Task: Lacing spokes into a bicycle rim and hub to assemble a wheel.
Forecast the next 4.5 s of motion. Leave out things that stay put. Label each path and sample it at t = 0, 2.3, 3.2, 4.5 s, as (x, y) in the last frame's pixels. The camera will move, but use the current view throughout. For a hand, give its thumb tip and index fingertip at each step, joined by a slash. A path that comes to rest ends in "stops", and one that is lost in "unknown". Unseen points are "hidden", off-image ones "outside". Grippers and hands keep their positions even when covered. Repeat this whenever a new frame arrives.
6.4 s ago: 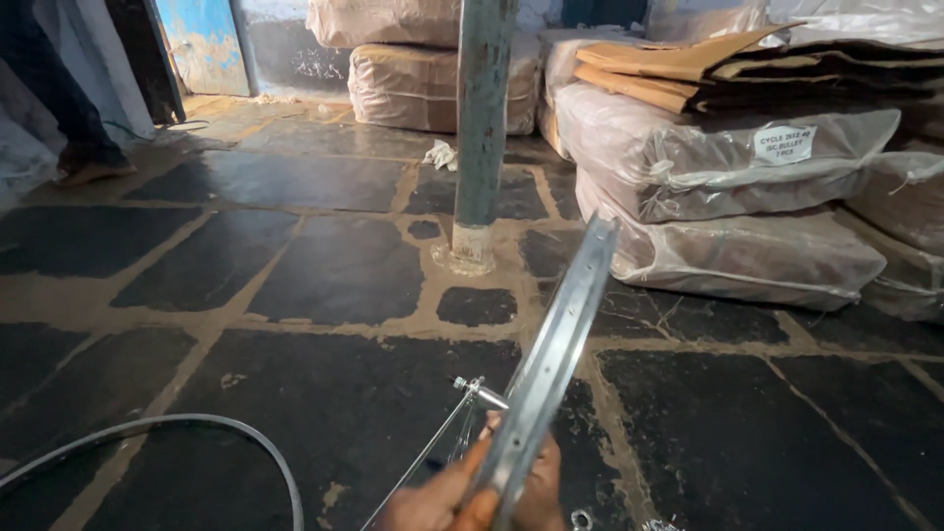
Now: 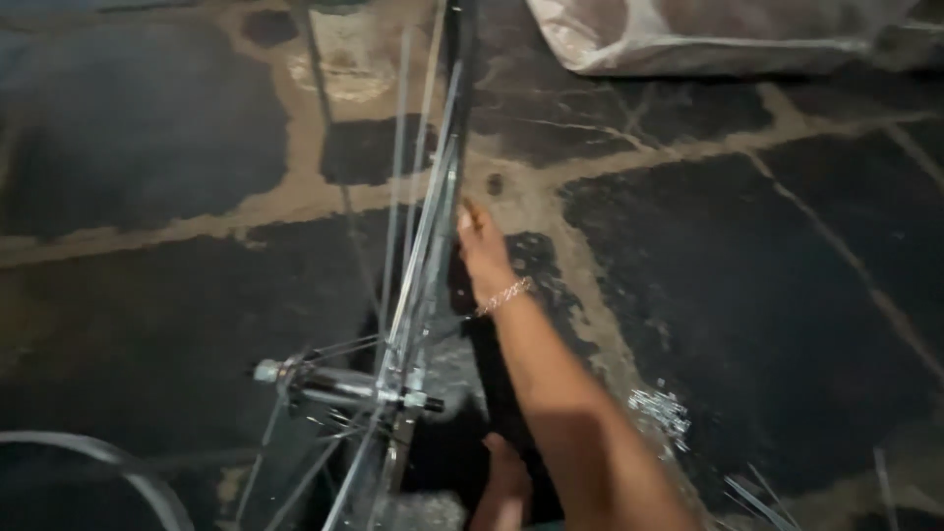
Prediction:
partly laced silver bicycle wheel: (406, 332) (411, 447) outside outside
left hand: (418, 448)/(447, 447) outside outside outside
right hand: (462, 221)/(461, 210) (702, 488)/(677, 468) unknown

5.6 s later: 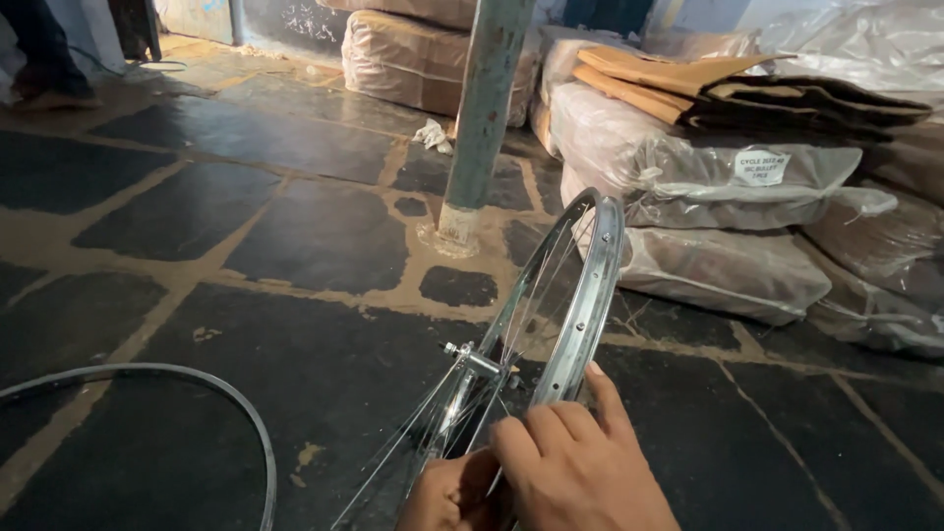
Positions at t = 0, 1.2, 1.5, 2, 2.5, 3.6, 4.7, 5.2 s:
partly laced silver bicycle wheel: (531, 354) (507, 330) (507, 322) (520, 321) (526, 324) (534, 329) stops
left hand: (488, 484)/(525, 452) (458, 423)/(470, 419) (452, 428)/(444, 387) (442, 456)/(451, 438) (429, 475)/(438, 451) (519, 434)/(520, 414) (492, 431)/(504, 421) (489, 433)/(503, 416)
right hand: (510, 453)/(525, 453) (518, 413)/(503, 381) (479, 408)/(453, 408) (490, 417)/(464, 413) (505, 429)/(464, 423) (467, 458)/(490, 463) (493, 456)/(482, 445) (478, 456)/(478, 442)

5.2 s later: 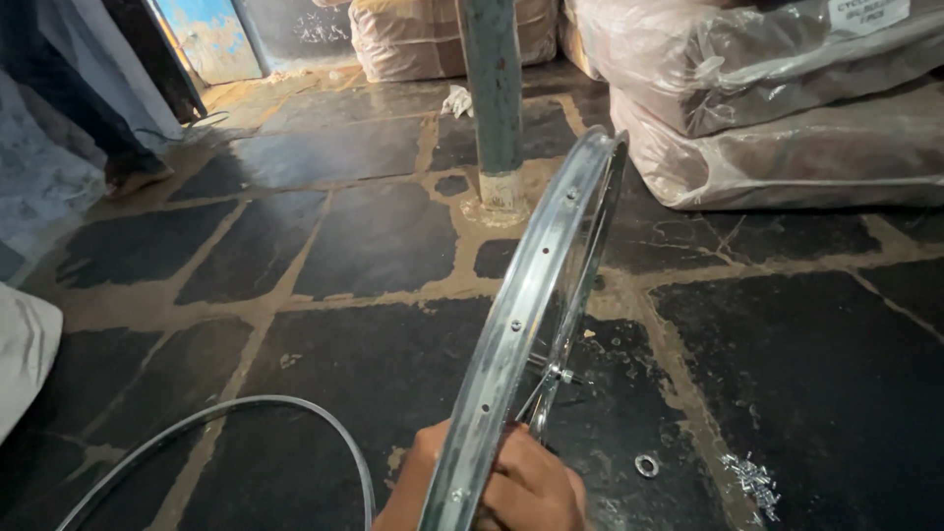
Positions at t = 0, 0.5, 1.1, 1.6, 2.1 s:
partly laced silver bicycle wheel: (524, 324) (494, 336) (499, 368) (482, 342) (481, 339)
right hand: (465, 493)/(460, 478) (434, 460)/(445, 441) (476, 428)/(493, 407) (616, 444)/(610, 424) (620, 455)/(613, 443)

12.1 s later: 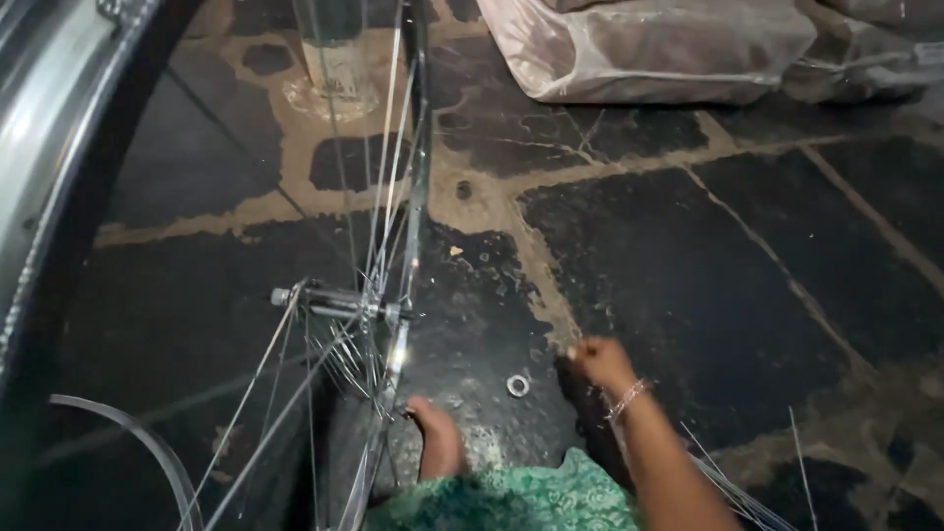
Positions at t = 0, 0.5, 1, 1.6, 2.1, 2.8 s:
partly laced silver bicycle wheel: hidden hidden (367, 324) (221, 451) (186, 491) (233, 449)
right hand: (571, 343)/(575, 347) (585, 388)/(582, 379) (567, 353)/(571, 350) outside outside outside

